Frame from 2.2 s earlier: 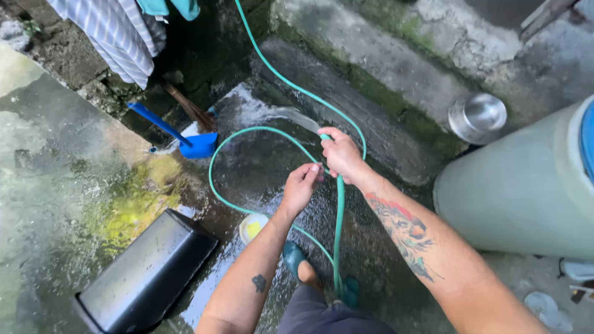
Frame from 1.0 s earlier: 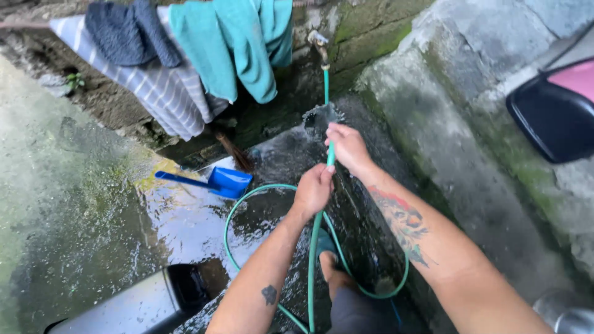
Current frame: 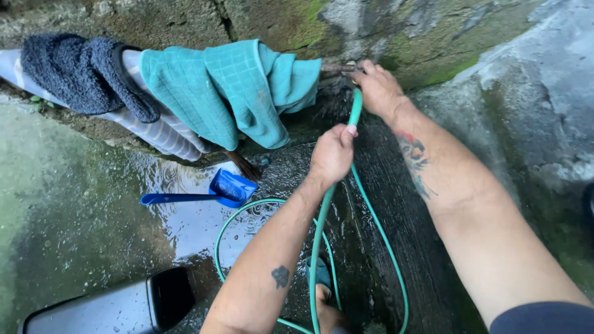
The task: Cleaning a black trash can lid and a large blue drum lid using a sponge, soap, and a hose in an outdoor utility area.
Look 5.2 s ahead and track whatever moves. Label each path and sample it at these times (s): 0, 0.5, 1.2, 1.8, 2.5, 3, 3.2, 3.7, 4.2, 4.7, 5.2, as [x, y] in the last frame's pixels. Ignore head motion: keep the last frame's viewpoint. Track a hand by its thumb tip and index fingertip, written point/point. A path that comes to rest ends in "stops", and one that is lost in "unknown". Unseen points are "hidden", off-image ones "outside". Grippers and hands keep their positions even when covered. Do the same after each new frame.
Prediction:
green garden hose: [328, 199] [321, 219] [361, 180] [366, 182] [317, 153] [369, 183] [358, 177] [357, 183] [314, 240] stops
metal faucet handle: [358, 71] [367, 55] [357, 63] stops
left hand: [351, 127]/[353, 136] [347, 135]/[343, 148] [363, 127]/[351, 133] [369, 219]/[359, 210] [271, 185]/[271, 181] [345, 207]/[339, 200] [306, 221]/[301, 216] [236, 273]/[230, 267] outside outside outside
right hand: [358, 88]/[352, 76] [364, 73]/[378, 62] [346, 74]/[348, 84] [387, 59]/[379, 52] [384, 56]/[375, 49] [376, 58]/[367, 49] [362, 52]/[354, 44] [358, 136]/[362, 113] [300, 269]/[299, 255] [209, 331]/[206, 315] outside

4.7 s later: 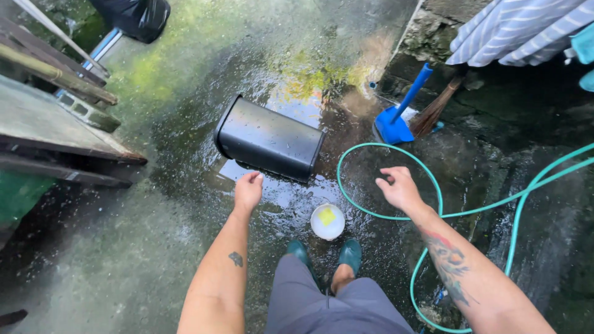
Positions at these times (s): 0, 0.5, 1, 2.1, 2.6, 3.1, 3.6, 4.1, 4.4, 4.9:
black trash can: [270, 140] [270, 140] [268, 149] [264, 134] [337, 112] [418, 106] [450, 52] outside outside outside
left hand: [261, 177]/[259, 175] [224, 152]/[225, 151] [213, 130]/[205, 121] [234, 120]/[236, 117] [213, 106]/[219, 98] [221, 108]/[237, 94] [240, 72]/[260, 64] [236, 58]/[262, 67] [239, 61]/[257, 63] [235, 67]/[253, 73]
right hand: [378, 181]/[382, 171] [272, 153]/[280, 148] [253, 180]/[261, 181] [272, 175]/[268, 180] [270, 137]/[260, 133] [307, 135]/[298, 121] [364, 122]/[356, 95] [393, 112]/[393, 98] [384, 89]/[379, 76] [356, 89]/[347, 72]

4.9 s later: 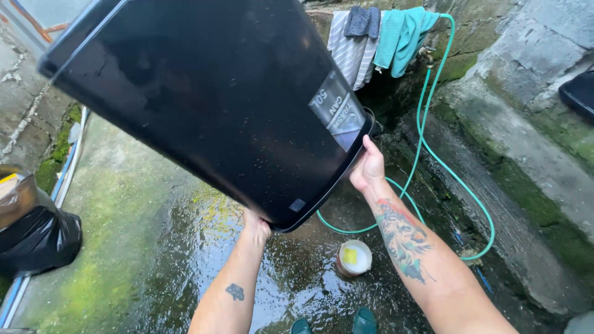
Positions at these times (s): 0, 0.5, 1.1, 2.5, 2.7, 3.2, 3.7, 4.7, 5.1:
black trash can: [218, 107] [193, 119] [170, 120] [190, 119] [187, 115] [228, 123] [288, 138] [268, 132] [249, 129]
left hand: [255, 187]/[270, 184] [250, 206]/[270, 200] [232, 202]/[251, 195] [243, 202]/[264, 201] [236, 201]/[254, 200] [220, 205]/[235, 206] [236, 212]/[255, 216] [258, 214]/[271, 216] [266, 214]/[279, 217]
right hand: [366, 136]/[349, 133] [356, 135]/[333, 136] [332, 160]/[328, 133] [343, 150]/[324, 142] [350, 154]/[327, 144] [367, 147]/[347, 157] [370, 127]/[350, 133] [408, 126]/[383, 125] [365, 150]/[373, 135]

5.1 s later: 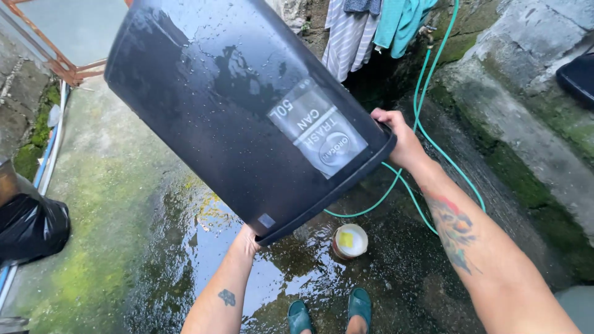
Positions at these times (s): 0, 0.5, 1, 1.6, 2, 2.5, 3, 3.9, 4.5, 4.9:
black trash can: [251, 116] [303, 181] [314, 198] [303, 142] [253, 115] [211, 114] [203, 118] [291, 163] [376, 227] [445, 239]
left hand: [270, 202]/[283, 205] [250, 226]/[271, 231] [246, 221]/[270, 236] [212, 200]/[251, 203] [190, 175]/[200, 170] [221, 196]/[235, 191] [214, 198]/[231, 193] [245, 236]/[249, 240] [288, 214]/[297, 224] [328, 219]/[333, 229]
right hand: [371, 135]/[380, 120] [342, 139]/[345, 137] [365, 166]/[373, 170] [357, 150]/[359, 146] [352, 183]/[355, 177] [362, 162]/[363, 158] [344, 160]/[355, 137] [334, 163]/[329, 145] [434, 219]/[441, 228] [500, 285]/[504, 294]

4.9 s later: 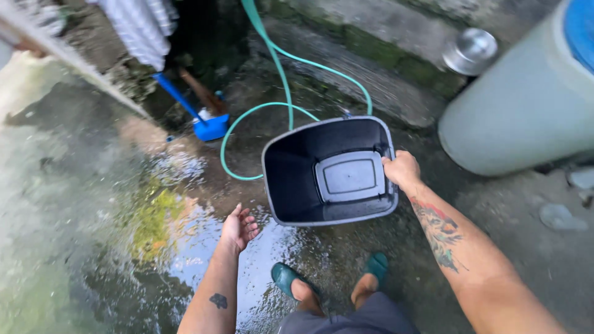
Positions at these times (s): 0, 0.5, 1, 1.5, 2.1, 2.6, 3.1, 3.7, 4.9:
black trash can: [329, 172] [466, 201] [554, 310] outside [534, 316] outside outside outside hidden
large blue drum lid: [581, 32] [581, 32] [581, 32] [581, 32] [581, 32] [581, 32] [581, 32] [581, 32] outside
left hand: [240, 206]/[251, 210] [299, 206]/[305, 213] [335, 220]/[336, 226] [340, 237]/[339, 242] [357, 221]/[354, 225] [408, 219]/[403, 219] [453, 179]/[450, 180] [567, 63]/[562, 69] outside
right hand: [383, 159]/[389, 163] [470, 229]/[472, 236] [508, 328]/outside outside [464, 331]/outside [477, 297]/[478, 299] [528, 239]/[521, 238] outside outside

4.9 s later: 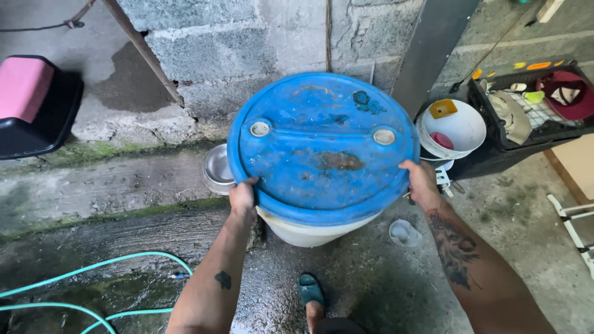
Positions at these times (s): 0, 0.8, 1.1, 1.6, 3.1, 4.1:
large blue drum lid: [323, 147] [237, 148] [171, 202] outside outside outside
left hand: [255, 178]/[252, 175] [156, 204]/[159, 203] [97, 288]/[103, 287] outside outside outside
right hand: [402, 163]/[402, 161] [326, 139]/[326, 133] [253, 171]/[254, 166] outside outside outside

